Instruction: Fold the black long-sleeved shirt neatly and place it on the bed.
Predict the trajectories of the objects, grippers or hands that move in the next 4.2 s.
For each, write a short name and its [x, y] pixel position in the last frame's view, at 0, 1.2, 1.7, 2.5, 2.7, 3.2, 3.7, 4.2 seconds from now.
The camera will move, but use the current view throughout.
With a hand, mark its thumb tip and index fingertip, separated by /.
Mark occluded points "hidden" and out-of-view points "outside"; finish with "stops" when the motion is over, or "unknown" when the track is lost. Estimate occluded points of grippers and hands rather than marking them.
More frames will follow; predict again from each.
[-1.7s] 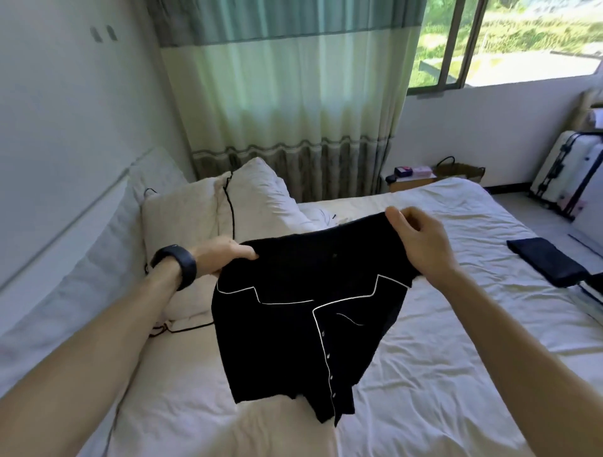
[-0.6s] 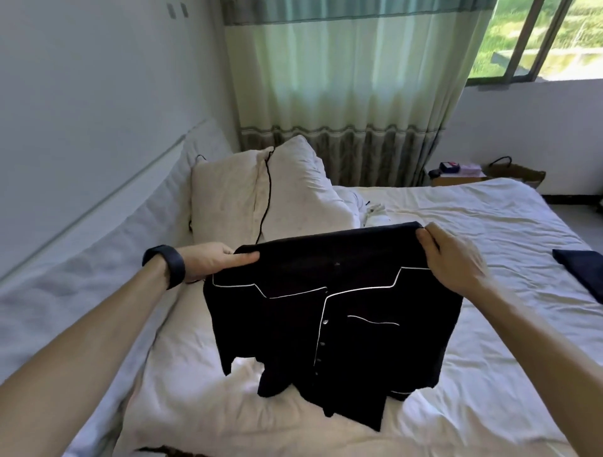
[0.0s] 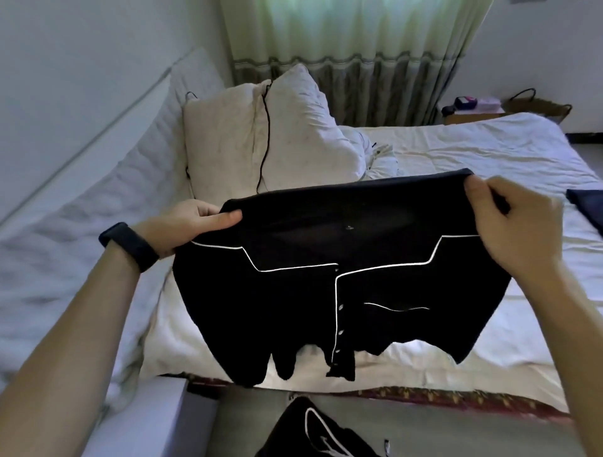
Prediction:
black long-sleeved shirt with white piping: [337, 292] [332, 283] [332, 285] [331, 282] [331, 283] [320, 291] [318, 294] [328, 295]
left hand: [237, 222]/[240, 238] [300, 229]/[290, 242] [299, 219]/[287, 216] [306, 379]/[292, 340] [285, 367]/[288, 341] [239, 381]/[241, 369] [301, 372]/[301, 341] [330, 355]/[336, 342]
right hand: [474, 178]/[482, 213] [360, 222]/[366, 228] [360, 219]/[367, 224] [368, 383]/[385, 359] [366, 378]/[381, 356] [402, 384]/[405, 381] [377, 363]/[397, 376] [411, 383]/[407, 388]

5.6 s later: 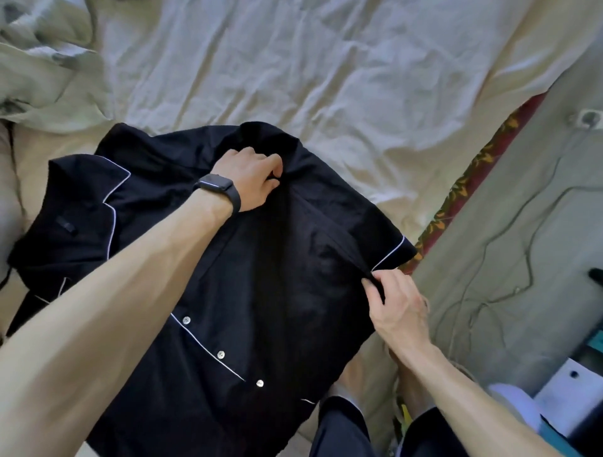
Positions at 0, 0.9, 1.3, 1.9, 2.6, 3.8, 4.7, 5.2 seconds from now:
black long-sleeved shirt with white piping: [207, 306] [216, 302] [210, 308] [198, 309] [154, 371] outside outside [148, 382]
left hand: [277, 179]/[275, 174] [285, 225]/[273, 189] [240, 340]/[210, 321] outside outside outside outside outside
right hand: [367, 283]/[373, 279] [406, 262]/[411, 260] [247, 307]/[228, 275] [217, 356]/[180, 328] [197, 415]/[172, 367] outside outside [160, 423]/[158, 399]

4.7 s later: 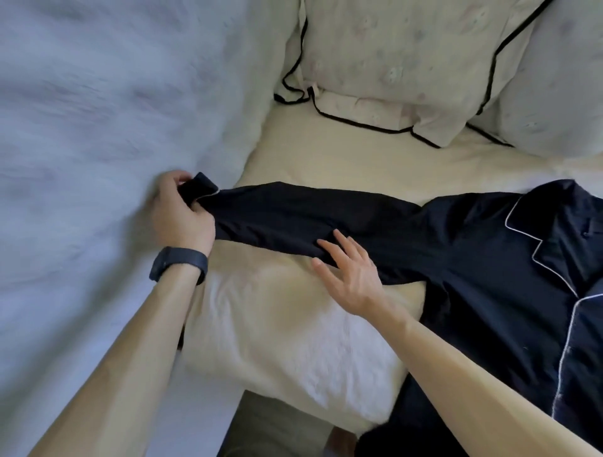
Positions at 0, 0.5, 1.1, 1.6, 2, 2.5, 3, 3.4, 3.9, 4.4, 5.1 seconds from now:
black long-sleeved shirt with white piping: [546, 349] [556, 372] [579, 405] [577, 410] [571, 406] [569, 407] [558, 379] outside outside outside outside
left hand: [193, 206]/[191, 173] [393, 344]/[384, 329] [398, 444]/[384, 440] [395, 453]/[371, 439] [374, 441]/[360, 422] [391, 428]/[369, 419] [395, 436]/[369, 416] outside/[555, 425] outside outside outside
right hand: [316, 257]/[320, 238] [432, 343]/[448, 332] [424, 320]/[430, 329] [412, 338]/[420, 346] [410, 330]/[412, 339] [414, 347]/[421, 355] [504, 433]/[506, 420] outside outside outside outside

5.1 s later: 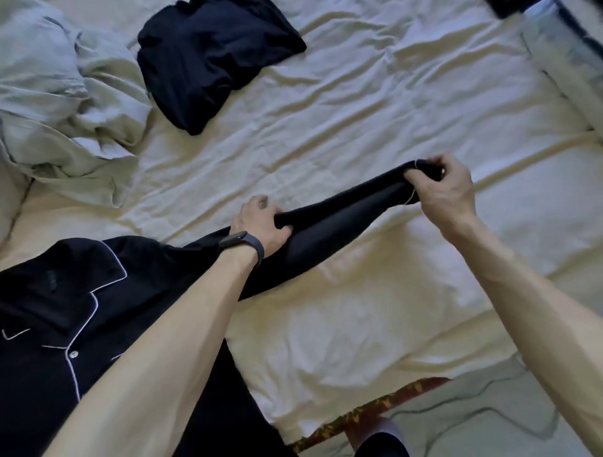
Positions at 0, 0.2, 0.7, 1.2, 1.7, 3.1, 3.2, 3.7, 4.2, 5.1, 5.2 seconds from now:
black long-sleeved shirt with white piping: [108, 396] [113, 385] [113, 400] [108, 410] [108, 410] [116, 405] [116, 406] [116, 406] [116, 406] [123, 416] [127, 412]
left hand: [287, 224]/[278, 210] [289, 195]/[278, 197] [274, 241]/[247, 220] [291, 228]/[276, 201] [150, 348]/[133, 324] outside outside [50, 426]/[35, 403] outside outside outside
right hand: [408, 169]/[414, 169] [405, 159]/[420, 155] [425, 181]/[426, 195] [356, 239]/[373, 205] [169, 348]/[168, 316] [138, 230]/[150, 217] [117, 263]/[127, 239] [159, 359]/[166, 324] [209, 421]/[221, 380] outside outside

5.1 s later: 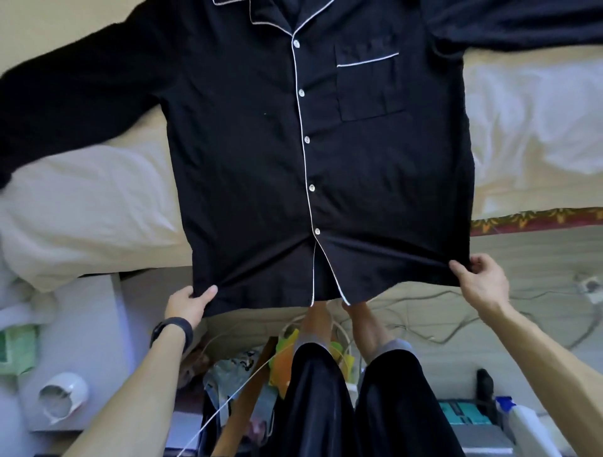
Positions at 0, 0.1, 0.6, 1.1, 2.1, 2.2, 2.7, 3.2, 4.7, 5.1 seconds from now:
black long-sleeved shirt with white piping: [311, 132] [311, 133] [309, 125] [309, 125] [471, 15] outside [333, 102] [301, 124] [321, 97] [328, 91]
left hand: [214, 285]/[209, 293] [219, 289]/[210, 293] [284, 205]/[262, 173] [296, 192]/[282, 172] outside/[591, 23] outside [410, 19]/[404, 19] [219, 240]/[213, 238] outside outside
right hand: [453, 260]/[461, 264] [451, 261]/[459, 265] [361, 205]/[377, 176] [444, 177]/[472, 150] outside outside [453, 97]/[451, 81] [364, 188]/[377, 143] [431, 52]/[418, 60] [445, 53]/[444, 54]

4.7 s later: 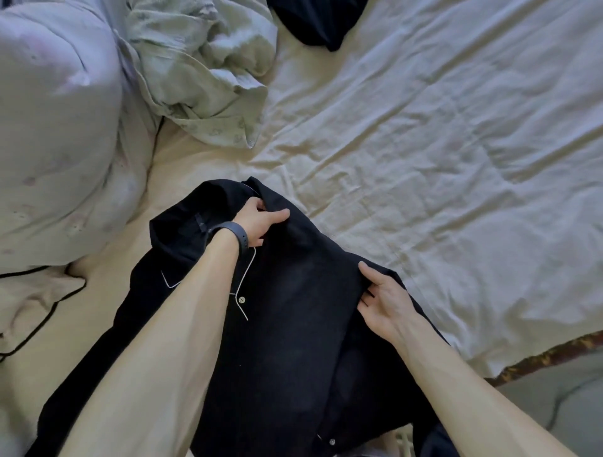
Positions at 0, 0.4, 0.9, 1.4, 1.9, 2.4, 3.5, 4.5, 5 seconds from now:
black long-sleeved shirt with white piping: [278, 335] [281, 331] [282, 331] [287, 337] [280, 339] [273, 346] [278, 340] [172, 411] outside
left hand: [288, 210]/[274, 209] [295, 192]/[287, 192] [297, 191]/[292, 178] [275, 298]/[262, 280] [261, 421]/[253, 405] [236, 436]/[224, 412] [291, 393]/[258, 368] outside outside
right hand: [354, 266]/[347, 267] [366, 259]/[367, 257] [358, 255]/[354, 247] [327, 315]/[332, 312] [301, 408]/[308, 396] [306, 407]/[327, 400] [291, 277]/[281, 245] [91, 427]/[84, 403] outside/[46, 413]

